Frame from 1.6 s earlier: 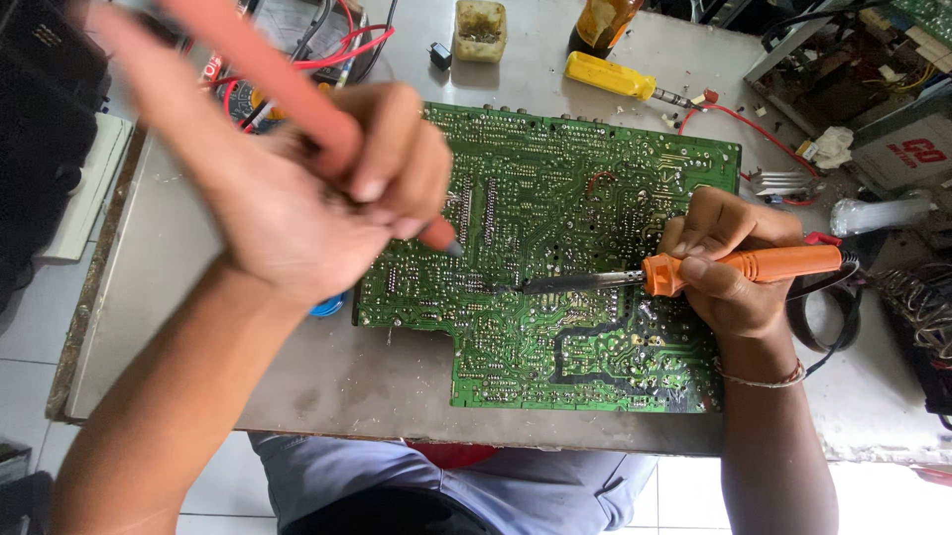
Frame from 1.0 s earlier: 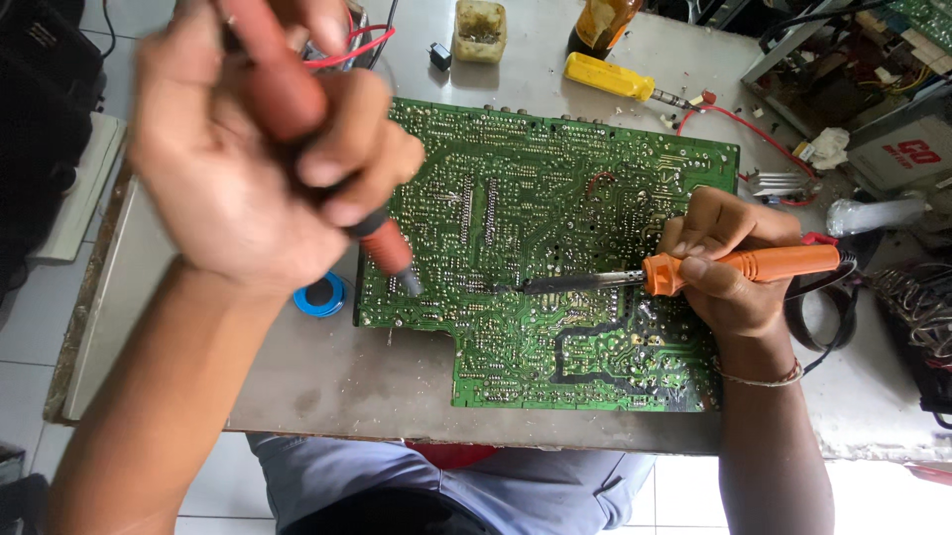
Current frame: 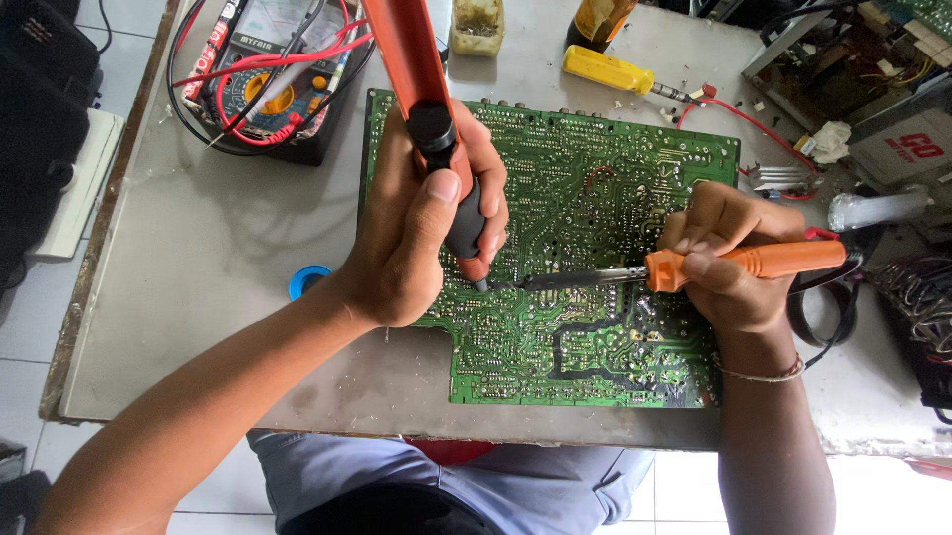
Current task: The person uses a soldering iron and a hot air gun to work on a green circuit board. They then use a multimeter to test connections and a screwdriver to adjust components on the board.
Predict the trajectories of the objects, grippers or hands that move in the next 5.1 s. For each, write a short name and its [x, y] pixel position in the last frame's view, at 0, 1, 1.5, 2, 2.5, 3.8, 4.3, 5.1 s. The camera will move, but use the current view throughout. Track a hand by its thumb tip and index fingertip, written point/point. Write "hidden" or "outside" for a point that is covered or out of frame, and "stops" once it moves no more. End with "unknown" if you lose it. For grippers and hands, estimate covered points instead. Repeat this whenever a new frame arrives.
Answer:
red and black desoldering pump: [434, 146] [320, 123] [247, 111] [302, 123] [437, 147] [317, 127] [339, 216] [350, 194]
orange soldering iron: [672, 270] [677, 265] [677, 265] [676, 265] [675, 267] [689, 259] [694, 257] [727, 230]
left hand: [454, 174]/[478, 152] [218, 95]/[353, 96] [58, 84]/[254, 164] [234, 21]/[277, 129] [458, 181]/[485, 116] [330, 57]/[327, 69] [362, 135]/[327, 68] [442, 375]/[461, 323]
right hand: [687, 259]/[709, 264] [693, 251]/[708, 253] [694, 251]/[708, 252] [693, 251]/[711, 254] [692, 252]/[709, 253] [712, 245]/[728, 246] [718, 243]/[730, 243] [761, 220]/[770, 228]

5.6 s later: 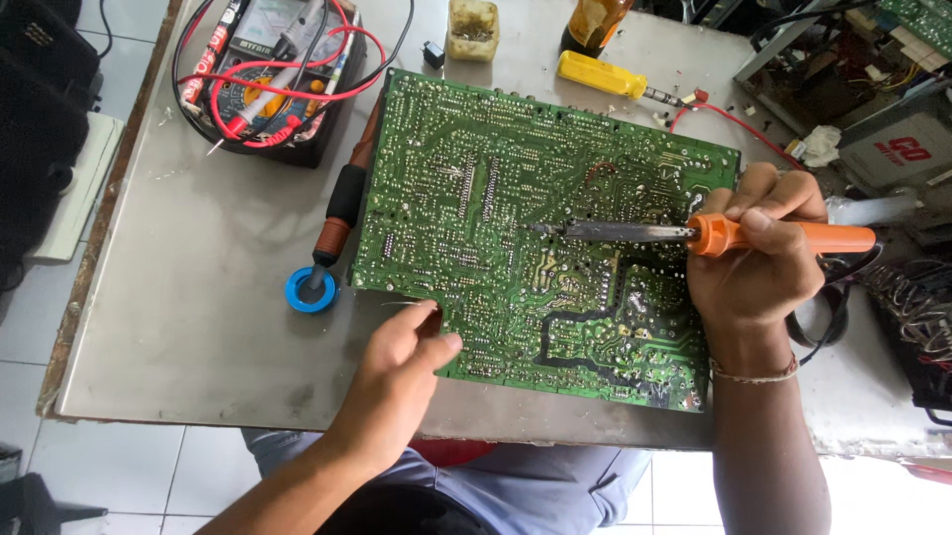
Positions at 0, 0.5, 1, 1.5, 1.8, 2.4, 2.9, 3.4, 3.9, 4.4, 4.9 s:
orange soldering iron: [714, 235] [711, 235] [708, 234] [706, 234] [704, 234] [701, 233] [701, 236] [703, 236] [710, 234] [739, 225] outside
left hand: [453, 338]/[457, 309] [454, 319]/[464, 298] [471, 323]/[469, 295] [467, 322]/[469, 296] [467, 326]/[464, 308] [465, 328]/[462, 288] [463, 325]/[465, 297] [466, 324]/[465, 291] [469, 325]/[459, 283] [469, 327]/[460, 282] [443, 428]/[399, 354]
right hand: [750, 221]/[757, 230] [749, 225]/[756, 233] [750, 225]/[757, 232] [748, 226]/[757, 231] [747, 226]/[756, 231] [746, 225]/[755, 230] [747, 227]/[756, 232] [748, 226]/[757, 231] [749, 223]/[761, 231] [761, 219]/[775, 227] outside

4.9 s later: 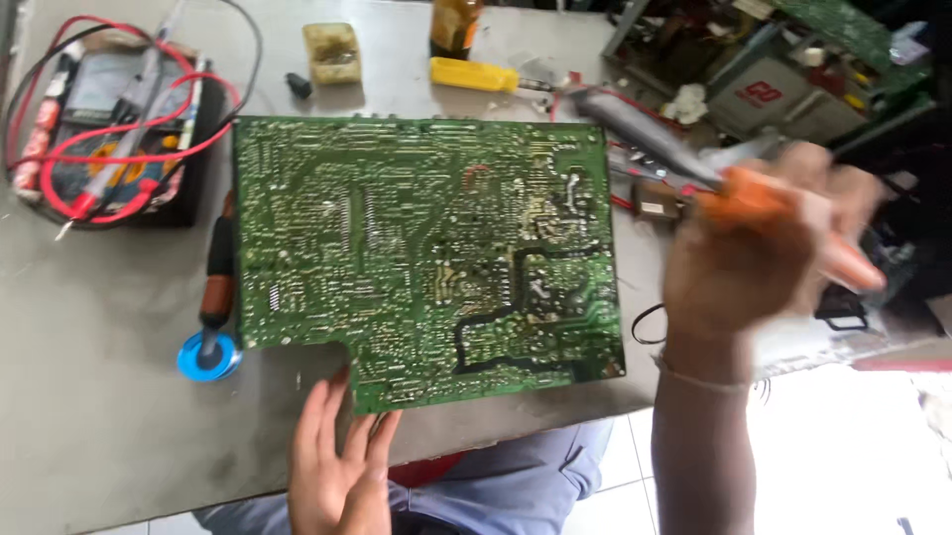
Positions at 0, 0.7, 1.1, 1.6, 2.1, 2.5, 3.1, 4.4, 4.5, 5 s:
orange soldering iron: [744, 196] outside outside [929, 310] [929, 338] stops
green circuit board: [428, 253] [466, 265] stops
small copper coil inductor: hidden hidden hidden hidden hidden hidden hidden [594, 203] [553, 214] [410, 226]
left hand: [374, 452]/[322, 388] [332, 477]/[321, 477] [377, 413]/[385, 399] [389, 406]/[387, 390] [534, 386]/[510, 330] [525, 367]/[508, 341] [717, 192]/[722, 195] [587, 225]/[613, 182] [546, 228]/[573, 193] [427, 247]/[419, 213]
right hand: [787, 206]/[811, 222] outside outside [942, 309]/[944, 304] [705, 262]/[754, 226] [685, 265]/[730, 238] [705, 356]/[758, 324] [633, 248]/[664, 193] [585, 211]/[582, 182] [445, 237]/[434, 259]

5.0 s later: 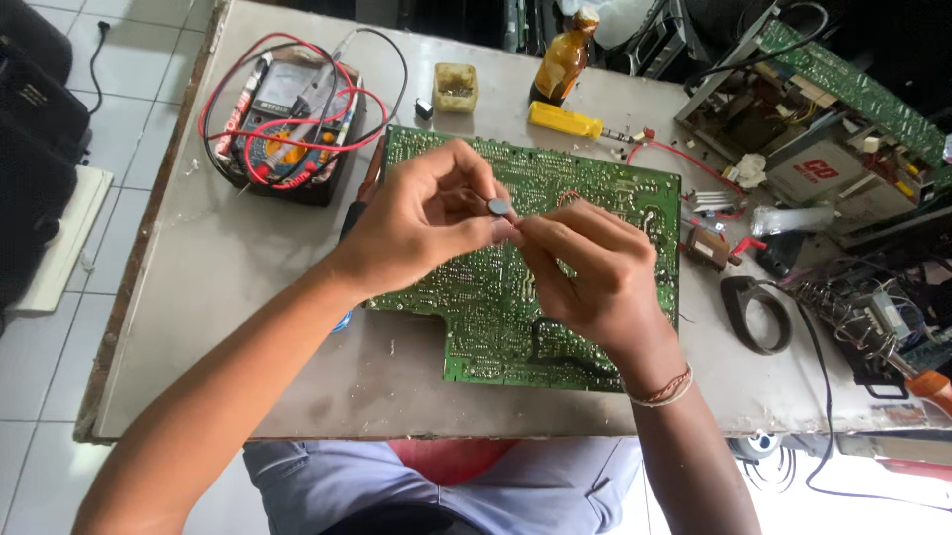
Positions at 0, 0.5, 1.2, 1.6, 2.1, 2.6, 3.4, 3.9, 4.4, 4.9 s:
small copper coil inductor: [495, 208] [452, 207] [473, 229] [473, 237] [446, 219] [452, 253] [456, 240] [460, 234] [450, 228] [354, 122]
grey multimeter probe with black lead: hidden hidden hidden hidden hidden hidden [323, 82] [393, 156] [470, 237] [548, 318]
left hand: [506, 227]/[502, 200] [466, 226]/[466, 205] [492, 246]/[485, 226] [493, 254]/[483, 232] [483, 241]/[471, 216] [472, 277]/[448, 266] [480, 262]/[478, 243] [483, 256]/[479, 234] [481, 251]/[470, 239] [402, 122]/[383, 123]
right hand: [521, 220]/[511, 236] [496, 229]/[494, 258] [492, 243]/[491, 241] [498, 255]/[491, 264] [503, 258]/[495, 260] [296, 79]/[294, 74] [360, 27]/[354, 40] unknown

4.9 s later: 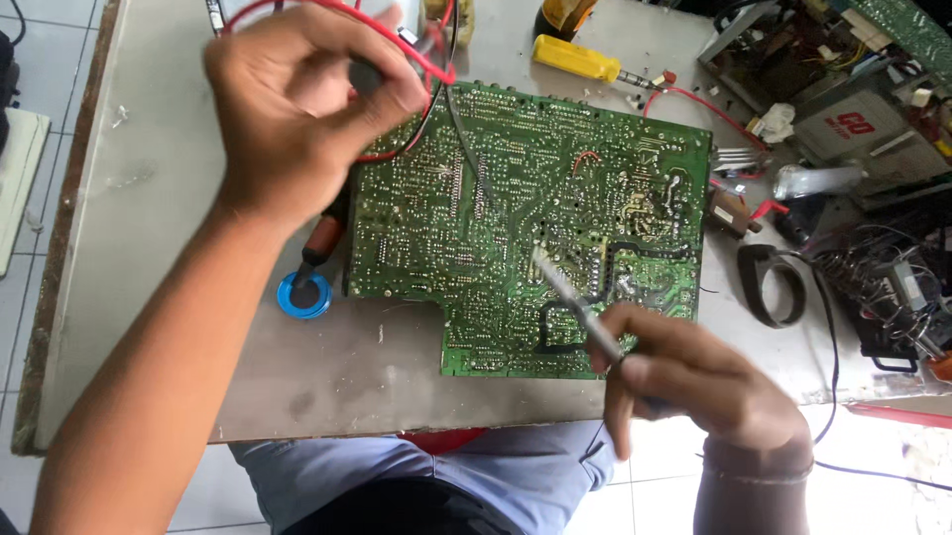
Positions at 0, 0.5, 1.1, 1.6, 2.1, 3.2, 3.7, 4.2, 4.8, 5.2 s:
small copper coil inductor: [364, 77] [424, 147] [478, 210] [460, 213] [456, 225] [404, 241] hidden hidden [453, 218] [453, 204]
grey multimeter probe with black lead: [595, 327] [628, 331] [619, 101] [677, 113] [678, 107] [681, 127] [694, 117] [695, 126] [666, 130] [686, 82]
grey multimeter probe with red lead: hidden [362, 110] [394, 84] stops
left hand: [429, 79]/[403, 80] [333, 7]/[286, 4] [516, 229]/[499, 221] [497, 226]/[484, 219] [490, 230]/[484, 231] [439, 263]/[439, 244] [329, 322]/[363, 287] unknown
right hand: [623, 375]/[614, 380] [636, 392]/[619, 399] [569, 190]/[576, 171] [629, 162]/[637, 156] [678, 132]/[682, 101] [721, 122]/[711, 129] [771, 114]/[707, 124] [761, 116]/[707, 137] [707, 158]/[703, 154] [696, 151]/[674, 101]

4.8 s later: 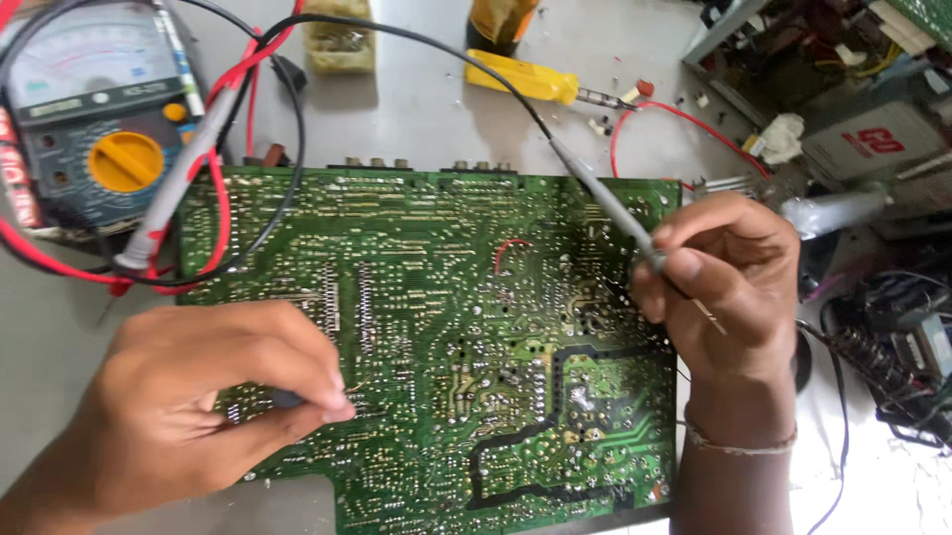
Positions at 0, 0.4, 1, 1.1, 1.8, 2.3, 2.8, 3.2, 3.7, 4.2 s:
small copper coil inductor: [286, 398] [270, 393] [263, 405] [261, 410] [280, 407] [264, 386] hidden hidden hidden hidden
grey multimeter probe with black lead: [617, 213] [633, 167] [569, 356] [568, 354] [567, 361] [564, 364] [565, 373] [566, 369] [560, 367] [554, 366]
left hand: [345, 410]/[336, 410] [331, 411]/[322, 413] [336, 434]/[302, 437] [333, 433]/[303, 437] [327, 403]/[314, 414] [308, 361]/[293, 387] [316, 361]/[313, 379] [311, 345]/[325, 326] [317, 340]/[311, 360] [334, 340]/[311, 370]
right hand: [671, 261]/[669, 246] [648, 280]/[621, 185] [447, 387]/[497, 372] [441, 376]/[479, 360] [424, 356]/[437, 347] [429, 351]/[446, 349] [431, 346]/[459, 351] [434, 340]/[456, 340] stops

